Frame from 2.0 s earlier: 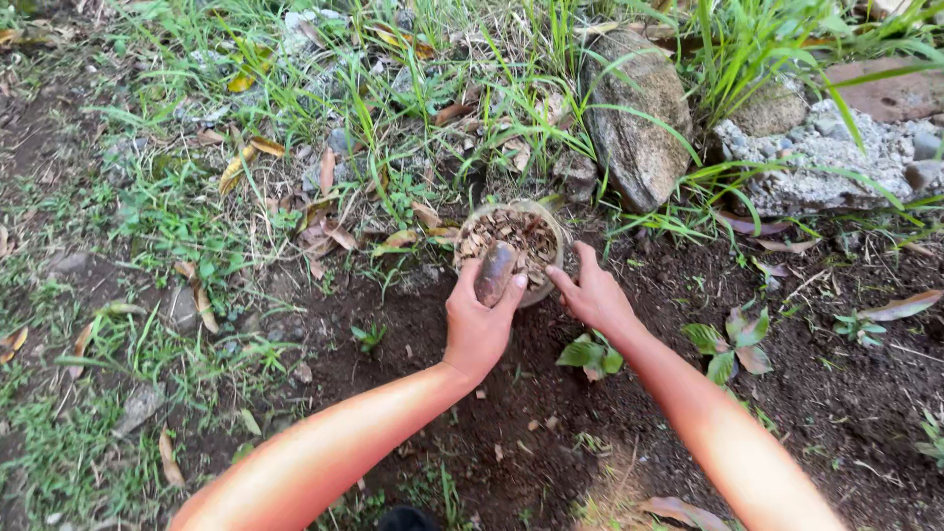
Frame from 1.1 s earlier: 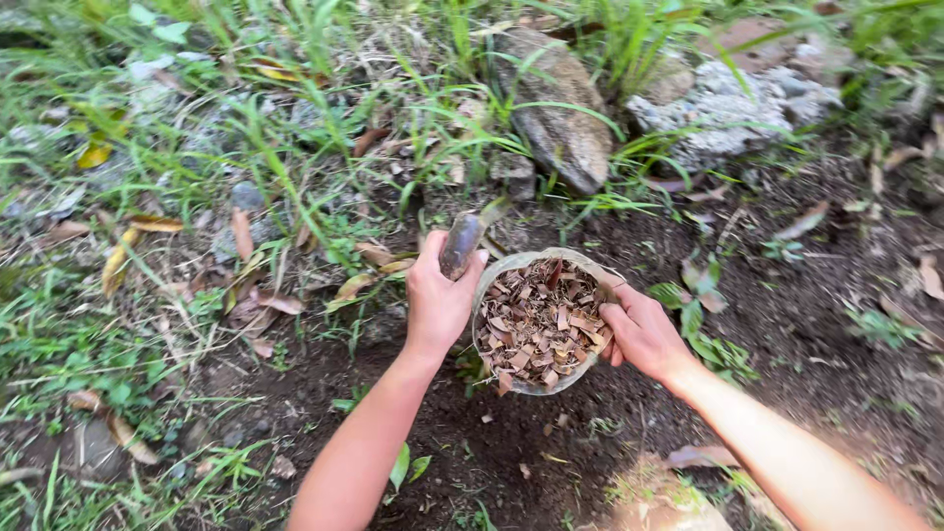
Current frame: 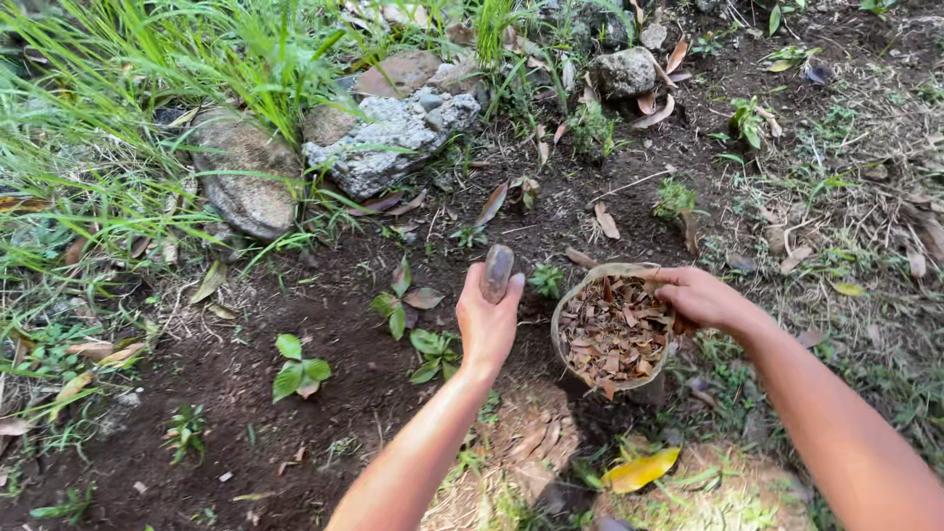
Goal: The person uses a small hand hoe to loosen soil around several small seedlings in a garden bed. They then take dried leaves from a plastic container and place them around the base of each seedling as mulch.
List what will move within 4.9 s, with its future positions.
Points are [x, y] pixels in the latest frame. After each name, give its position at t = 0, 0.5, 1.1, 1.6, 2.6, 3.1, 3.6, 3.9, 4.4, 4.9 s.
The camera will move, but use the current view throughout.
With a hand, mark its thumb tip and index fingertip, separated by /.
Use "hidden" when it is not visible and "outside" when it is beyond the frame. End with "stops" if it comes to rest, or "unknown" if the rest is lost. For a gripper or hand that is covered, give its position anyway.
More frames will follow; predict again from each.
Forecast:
wooden-handled garden blade: [497, 274] [538, 299] [559, 226] [521, 254] [538, 252] [528, 250] [536, 250] [514, 263] [536, 233] [521, 275]
plastic container of dried leaves: [617, 329] [648, 331] [823, 317] stops
left hand: [519, 275]/[503, 274] [565, 292]/[548, 304] [590, 221]/[572, 230] [529, 218]/[515, 222] [551, 222]/[539, 228] [540, 219]/[528, 223] [556, 227]/[544, 228] [515, 231]/[495, 230] [556, 221]/[543, 228] [523, 242]/[511, 246]
right hand: [661, 291]/[638, 281] [698, 301]/[688, 275] [673, 328]/[665, 310] [626, 324]/[622, 322] [589, 325]/[589, 312] [587, 315]/[590, 311] [583, 318]/[587, 313] [592, 320]/[596, 316] [597, 316]/[597, 315] [693, 340]/[702, 332]

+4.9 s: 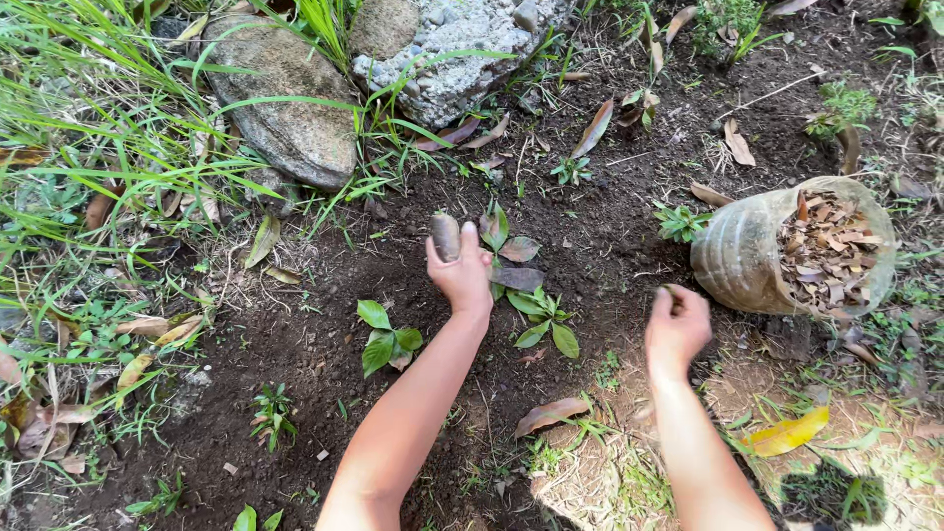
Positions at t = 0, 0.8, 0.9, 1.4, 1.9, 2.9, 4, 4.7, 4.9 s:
wooden-handled garden blade: [472, 261] [492, 250] [494, 246] [526, 231] [458, 261] [436, 303] [475, 259] [460, 279] [453, 274]
left hand: [467, 224]/[455, 229] [502, 210]/[485, 217] [502, 205]/[487, 216] [548, 221]/[530, 227] [448, 216]/[432, 217] [432, 264]/[418, 261] [483, 227]/[467, 207] [465, 256]/[453, 245] [458, 241]/[449, 243]
right hand: [662, 294]/[670, 283] [623, 291]/[621, 290] [621, 294]/[622, 291] [594, 309]/[600, 305] [591, 336]/[596, 324] [558, 332]/[562, 318] [559, 349]/[537, 334] [569, 306]/[538, 288] [571, 316]/[546, 300]

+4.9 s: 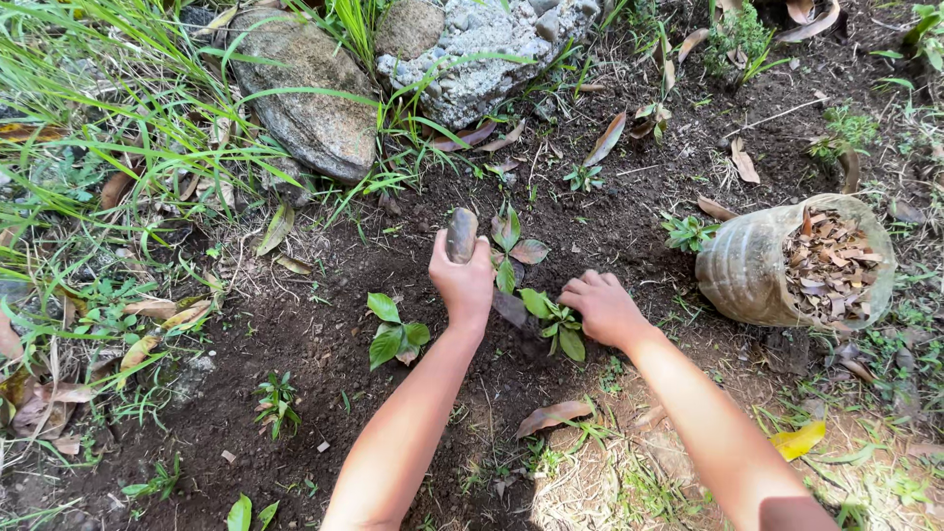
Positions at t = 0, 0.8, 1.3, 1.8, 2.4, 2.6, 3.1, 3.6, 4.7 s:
wooden-handled garden blade: [476, 268] [534, 301] [467, 396] [481, 393] [469, 406] [467, 409] [473, 405] [480, 402] [489, 418]
left hand: [483, 237]/[474, 238] [553, 296]/[542, 286] [436, 371]/[439, 382] [446, 369]/[442, 373] [433, 387]/[434, 395] [433, 394]/[439, 403] [441, 383]/[431, 390] [444, 383]/[435, 387] [472, 399]/[466, 410]
right hand: [586, 319]/[561, 302] [627, 391]/[597, 365] [593, 371]/[575, 326] [594, 364]/[581, 325] [584, 366]/[567, 346] [583, 364]/[570, 353] [586, 365]/[564, 346] [592, 363]/[557, 343] [586, 362]/[571, 352]

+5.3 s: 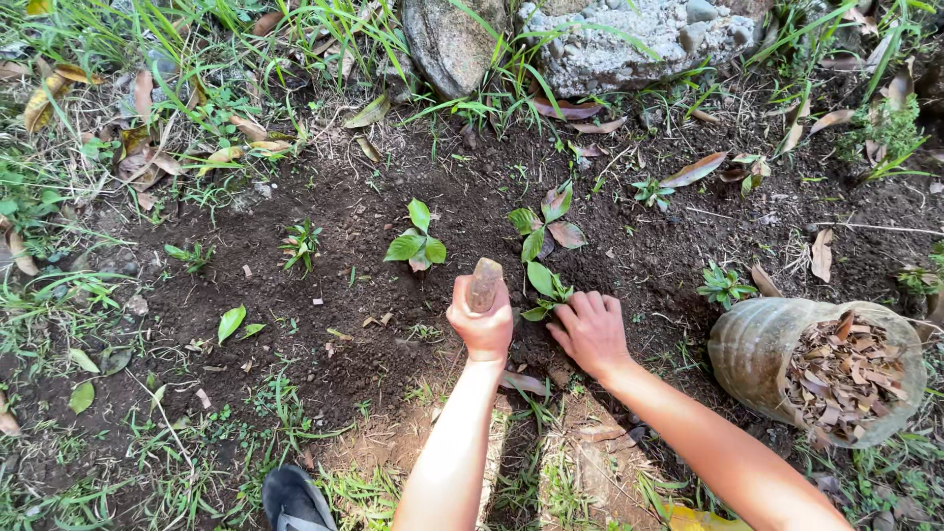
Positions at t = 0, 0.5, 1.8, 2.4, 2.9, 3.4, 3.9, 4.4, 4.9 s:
wooden-handled garden blade: [484, 289] [486, 290] [469, 268] [435, 308] [435, 325] [467, 279] [508, 250] [471, 257] [469, 301]
left hand: [497, 278]/[489, 284] [501, 281]/[493, 284] [482, 261]/[474, 271] [448, 286]/[440, 295] [433, 297]/[424, 307] [451, 251]/[439, 252] [518, 231]/[507, 230] [473, 234]/[463, 241] [472, 285]/[463, 292]
right hand: [552, 325]/[559, 311] [558, 328]/[563, 322] [537, 349]/[540, 340] [535, 284]/[538, 281] [639, 372]/[650, 352] [587, 322]/[573, 281] [586, 317]/[583, 292] [584, 310]/[566, 282] [586, 332]/[573, 316]

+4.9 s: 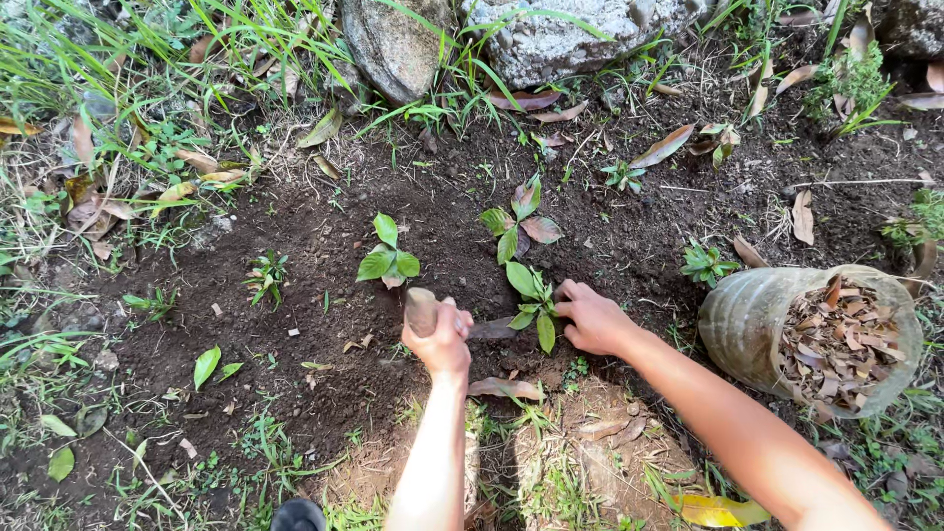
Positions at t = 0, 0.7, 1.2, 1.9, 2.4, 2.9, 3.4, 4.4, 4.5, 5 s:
wooden-handled garden blade: [445, 320] [439, 329] [430, 330] [491, 238] [500, 247] [429, 308] [432, 346] [394, 289] [425, 285] [443, 273]
left hand: [447, 302]/[438, 311] [427, 308]/[407, 307] [432, 309]/[428, 322] [499, 217]/[489, 218] [514, 227]/[505, 236] [431, 286]/[419, 279] [414, 326]/[397, 327] [397, 264]/[386, 271] [417, 262]/[399, 257] [457, 256]/[446, 260]
right hand: [572, 333]/[557, 317] [559, 331]/[554, 320] [551, 324]/[555, 298] [544, 324]/[544, 311] [549, 321]/[549, 307] [567, 342]/[548, 325] [575, 356]/[544, 344] [528, 320]/[526, 300] [535, 321]/[531, 307] [553, 306]/[510, 298]

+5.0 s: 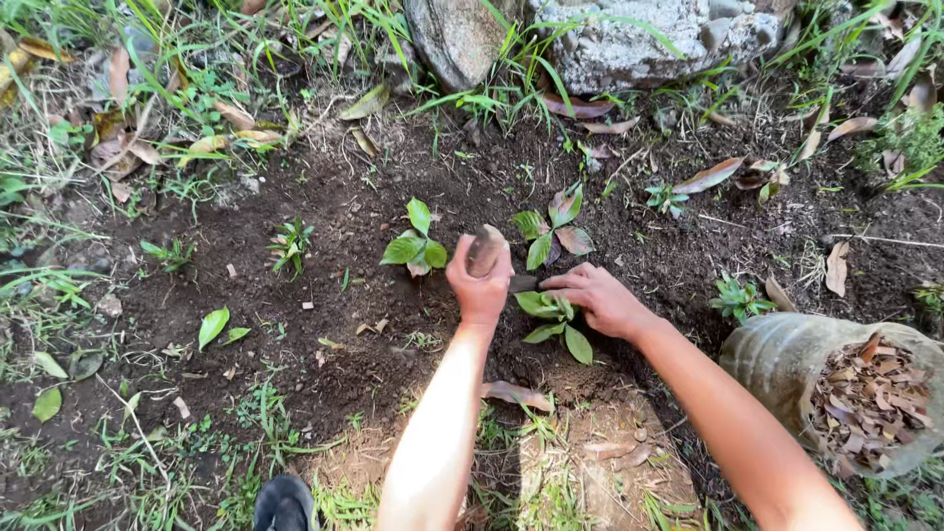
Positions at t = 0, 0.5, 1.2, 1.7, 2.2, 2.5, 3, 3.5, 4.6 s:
wooden-handled garden blade: [490, 261] [460, 291] [480, 284] [471, 307] [492, 356] [475, 297] [473, 327] [520, 336] [474, 301]
left hand: [506, 246]/[495, 248] [458, 267]/[442, 255] [493, 263]/[485, 269] [480, 290]/[470, 297] [508, 350]/[493, 351] [486, 282]/[474, 289] [486, 319]/[475, 326] [539, 331]/[530, 328] [479, 279]/[450, 248]
right hand: [591, 310]/[548, 296] [585, 305]/[561, 294] [615, 316]/[593, 304] [601, 341]/[579, 322] [597, 353]/[574, 338] [584, 356]/[564, 327] [597, 379]/[572, 364] [585, 357]/[576, 338] [566, 321]/[576, 310]

